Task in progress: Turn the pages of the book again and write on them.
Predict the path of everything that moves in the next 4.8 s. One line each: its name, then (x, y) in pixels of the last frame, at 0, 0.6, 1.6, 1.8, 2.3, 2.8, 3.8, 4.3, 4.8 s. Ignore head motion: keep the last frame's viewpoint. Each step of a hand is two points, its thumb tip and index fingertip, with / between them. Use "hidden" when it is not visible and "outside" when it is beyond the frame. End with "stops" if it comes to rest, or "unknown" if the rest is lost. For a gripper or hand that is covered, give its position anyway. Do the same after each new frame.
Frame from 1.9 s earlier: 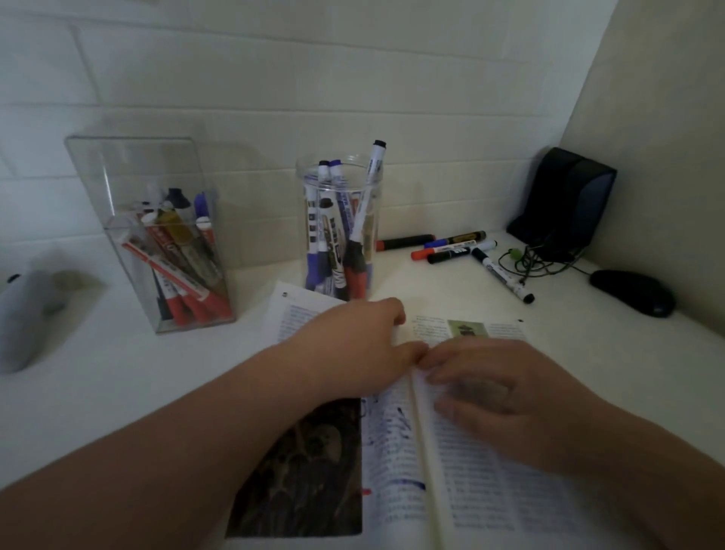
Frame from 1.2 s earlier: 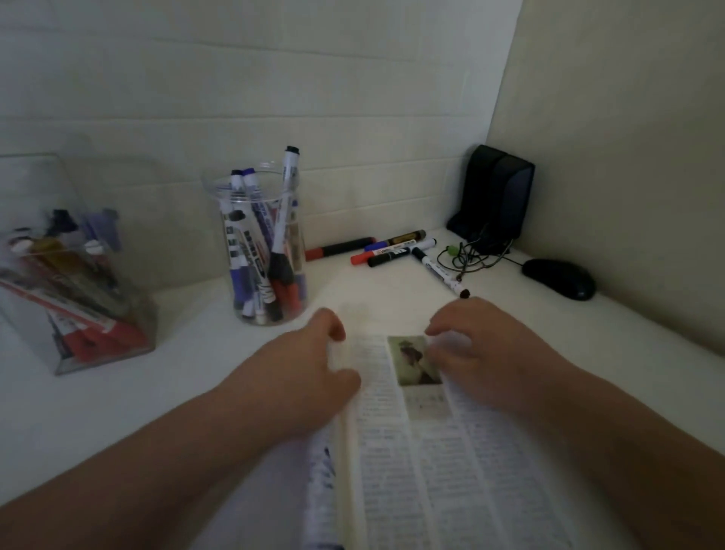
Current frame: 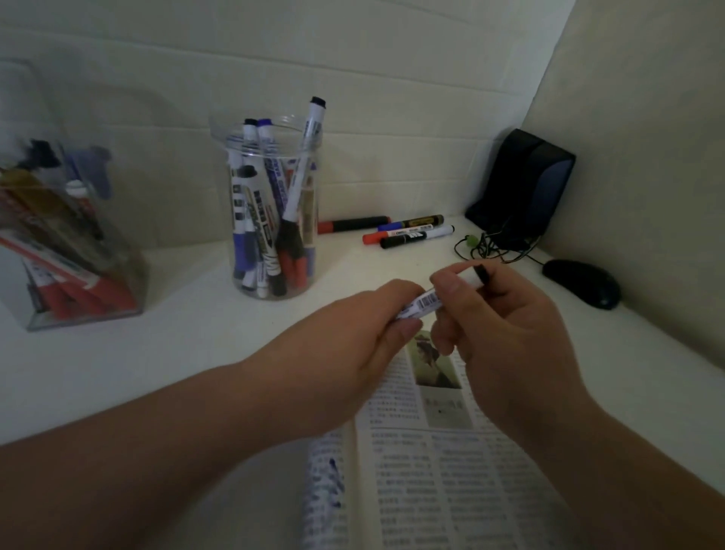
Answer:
white marker with black cap: (431, 299) (462, 274) (435, 316) (436, 320) (448, 310) (450, 314) (450, 313) (482, 295) (454, 322)
left hand: (422, 316)/(431, 311) (420, 341)/(399, 272) (404, 413)/(385, 322) (405, 413)/(386, 326) (403, 412)/(383, 328) (404, 412)/(384, 327) (406, 413)/(385, 327) (427, 419)/(428, 242) (404, 382)/(422, 269)
right hand: (447, 274)/(432, 293) (469, 244)/(455, 279) (394, 321)/(403, 327) (389, 330)/(402, 337) (407, 319)/(414, 329) (405, 329)/(420, 336) (408, 331)/(427, 338) (458, 310)/(465, 306) (399, 329)/(417, 325)

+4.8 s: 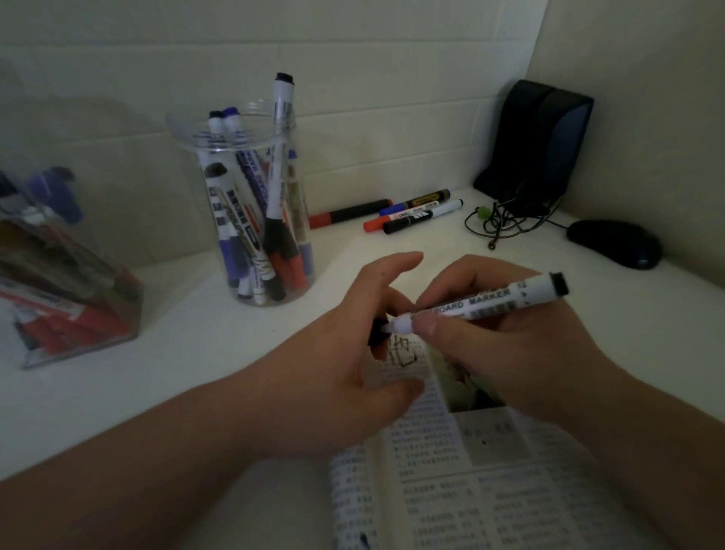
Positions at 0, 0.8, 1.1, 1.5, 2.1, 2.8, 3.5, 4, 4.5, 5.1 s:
white marker with black cap: (470, 308) (461, 283) (441, 276) (418, 120) (279, 168) (261, 196) stops
marker with black-and-white barrel: (423, 215) (423, 215) (423, 215) (423, 215) (423, 215) (423, 215) (428, 231) (508, 315) (477, 361) (460, 339)
left hand: (420, 383)/(425, 253) (396, 301)/(395, 287) (394, 294)/(399, 285) (284, 228)/(285, 310) (339, 272)/(316, 283) (395, 349)/(394, 331) (351, 349)/(388, 319) (348, 364)/(401, 318) (447, 367)/(447, 356) (443, 353)/(443, 357)
right hand: (407, 326)/(427, 319) (451, 270)/(418, 296) (429, 254)/(399, 292) (377, 88)/(378, 164) (228, 62)/(229, 33) (392, 138)/(391, 153) (420, 235)/(406, 236) (456, 308)/(422, 286) (431, 361)/(452, 378) (459, 350)/(461, 344)

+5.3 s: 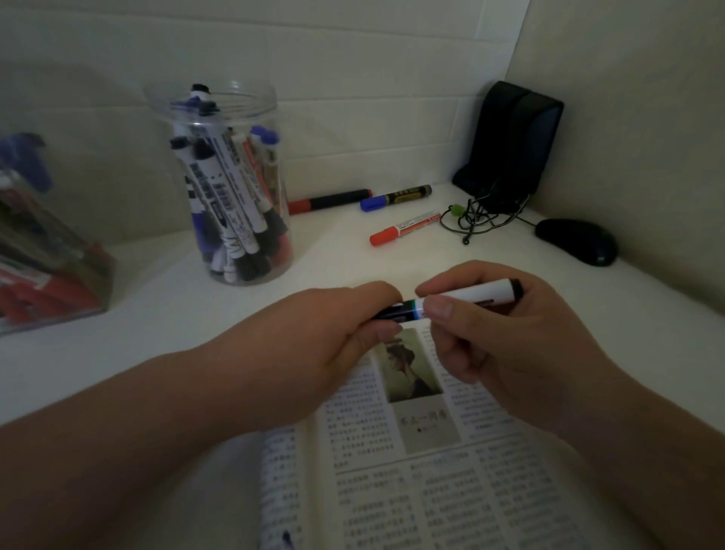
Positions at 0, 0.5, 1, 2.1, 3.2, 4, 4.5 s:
marker with black-and-white barrel: (428, 306) (433, 299) (494, 294) (491, 288) (497, 297) (497, 297) (511, 283)
left hand: (403, 322)/(403, 331) (416, 312)/(415, 306) (410, 433)/(378, 296) (400, 460)/(388, 317) (398, 456)/(386, 316) (399, 457)/(387, 318) (406, 457)/(389, 316)
right hand: (418, 313)/(419, 306) (432, 289)/(421, 302) (458, 273)/(473, 296) (436, 318)/(451, 325) (444, 327)/(462, 335) (450, 323)/(468, 336) (466, 311)/(485, 318)

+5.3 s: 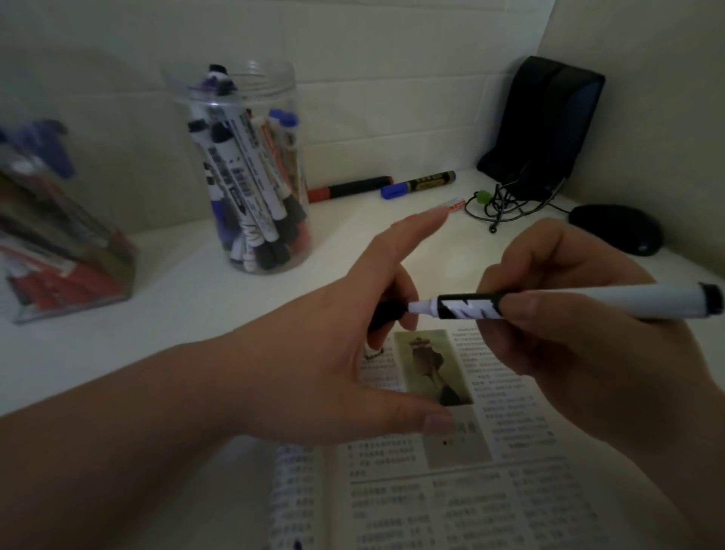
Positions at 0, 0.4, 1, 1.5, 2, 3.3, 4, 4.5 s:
marker with black-and-white barrel: (544, 305) (505, 276) (451, 316) (453, 325) (460, 292) hidden hidden hidden
left hand: (464, 408)/(448, 194) (403, 302)/(407, 266) (408, 234)/(366, 291) (392, 216)/(400, 270) (404, 262)/(406, 278) unknown
right hand: (522, 356)/(508, 310) (474, 302)/(479, 281) (470, 336)/(467, 310) (467, 328)/(504, 331) (491, 273)/(469, 275) unknown

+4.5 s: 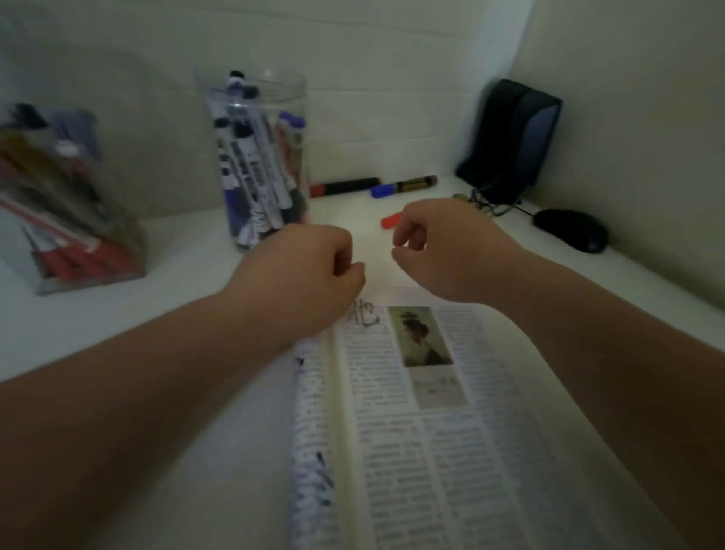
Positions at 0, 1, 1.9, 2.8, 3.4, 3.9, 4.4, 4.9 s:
red-and-white marker: (402, 218) (435, 264) (482, 262) (517, 263) (498, 262) (504, 261) (501, 269) (500, 270)
left hand: (366, 258)/(337, 276) (418, 287)/(402, 251) (460, 295)/(456, 296) (370, 284)/(405, 264) (374, 231)/(375, 238) (385, 246)/(382, 243) (389, 251)/(384, 249) (396, 255)/(391, 250)
right hand: (387, 249)/(392, 243) (415, 274)/(393, 274) (443, 265)/(446, 281) (471, 283)/(484, 281) (465, 274)/(469, 295) (467, 268)/(475, 291) (463, 284)/(468, 297) (466, 289)/(470, 302)

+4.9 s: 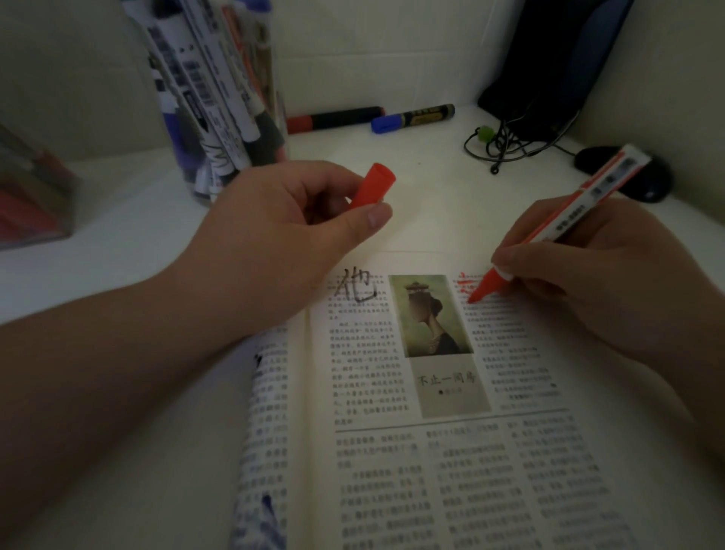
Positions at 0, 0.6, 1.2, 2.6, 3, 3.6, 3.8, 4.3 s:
red-and-white marker: (557, 225) (573, 216) (572, 209) (501, 227) (459, 255) (448, 229) (451, 191) hidden
left hand: (398, 204)/(391, 197) (398, 203)/(391, 198) (402, 212)/(396, 202) (407, 213)/(373, 276) (389, 139)/(329, 258) (414, 211)/(377, 224) (311, 95)/(316, 138) (253, 84)/(214, 167)
right hand: (492, 250)/(498, 269) (505, 244)/(510, 260) (508, 239)/(515, 253) unknown

